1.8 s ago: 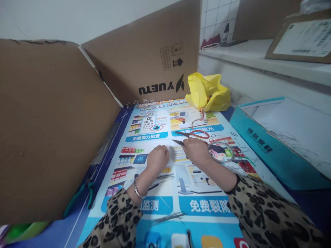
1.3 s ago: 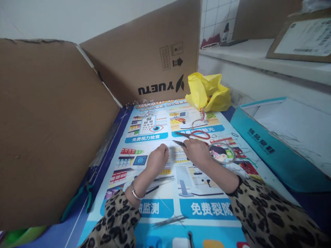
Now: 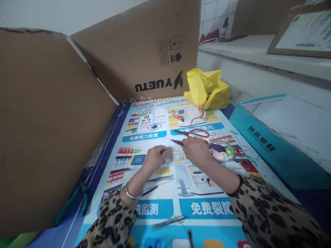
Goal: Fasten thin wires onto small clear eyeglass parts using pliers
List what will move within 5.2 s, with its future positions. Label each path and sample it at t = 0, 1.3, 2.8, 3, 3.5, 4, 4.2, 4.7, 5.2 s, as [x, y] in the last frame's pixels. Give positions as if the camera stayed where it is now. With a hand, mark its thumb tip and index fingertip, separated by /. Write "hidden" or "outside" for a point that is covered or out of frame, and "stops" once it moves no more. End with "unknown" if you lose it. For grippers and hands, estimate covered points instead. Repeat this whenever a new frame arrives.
left hand: [167, 151]/[169, 153] [168, 154]/[173, 147] [163, 156]/[165, 155] [164, 155]/[166, 153] [165, 153]/[169, 152] [166, 150]/[169, 153] [167, 150]/[168, 153] [163, 149]/[165, 151] [161, 148]/[164, 151]
right hand: [183, 145]/[185, 145] [183, 146]/[184, 146] [182, 145]/[185, 146] [181, 145]/[184, 146] [180, 147]/[183, 147] [179, 148]/[183, 148] [180, 148]/[183, 149] [179, 147]/[181, 146] [179, 149]/[179, 148]

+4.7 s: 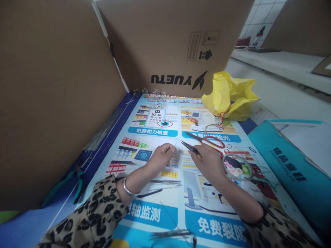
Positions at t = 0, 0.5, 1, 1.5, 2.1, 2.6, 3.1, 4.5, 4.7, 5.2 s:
needle-nose pliers with yellow-black handles: [193, 149] [190, 152] [191, 153] [190, 154] stops

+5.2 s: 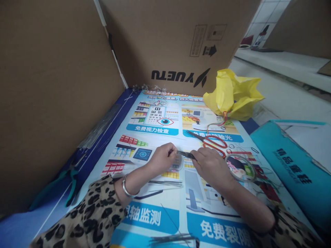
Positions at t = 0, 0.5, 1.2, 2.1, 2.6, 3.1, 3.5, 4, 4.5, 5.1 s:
needle-nose pliers with yellow-black handles: [189, 155] [189, 155] [190, 155] [194, 152] [193, 151] [195, 150] [194, 151] [191, 153] stops
small clear eyeglass part with thin wire: [177, 151] [177, 151] [177, 150] [172, 144] [173, 144] [175, 145] [178, 147] [177, 148] [179, 151] [181, 153]
left hand: [174, 153]/[175, 156] [174, 153]/[175, 156] [174, 152]/[175, 155] [171, 146]/[171, 148] [173, 145]/[172, 148] [175, 146]/[174, 149] [179, 151]/[179, 149] [179, 148]/[177, 152] [179, 151]/[178, 155] [182, 154]/[182, 156]

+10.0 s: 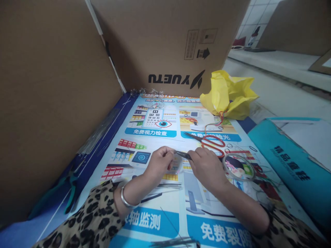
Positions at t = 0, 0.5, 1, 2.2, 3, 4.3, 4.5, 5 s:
left hand: [174, 152]/[174, 157] [175, 154]/[174, 156] [175, 154]/[173, 158] [175, 154]/[176, 158] [179, 157]/[180, 160] [177, 154]/[173, 159] stops

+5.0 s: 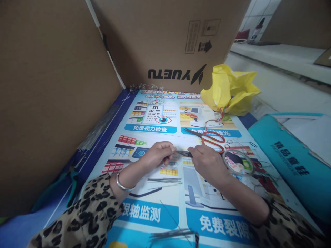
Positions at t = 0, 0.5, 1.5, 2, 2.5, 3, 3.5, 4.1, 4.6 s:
right hand: [194, 153]/[189, 151] [192, 153]/[188, 152] [194, 154]/[191, 154] [192, 155]/[189, 153] [193, 155]/[189, 153] [193, 155]/[190, 154] [193, 154]/[190, 154] [195, 154]/[192, 156] [195, 155]/[193, 158]

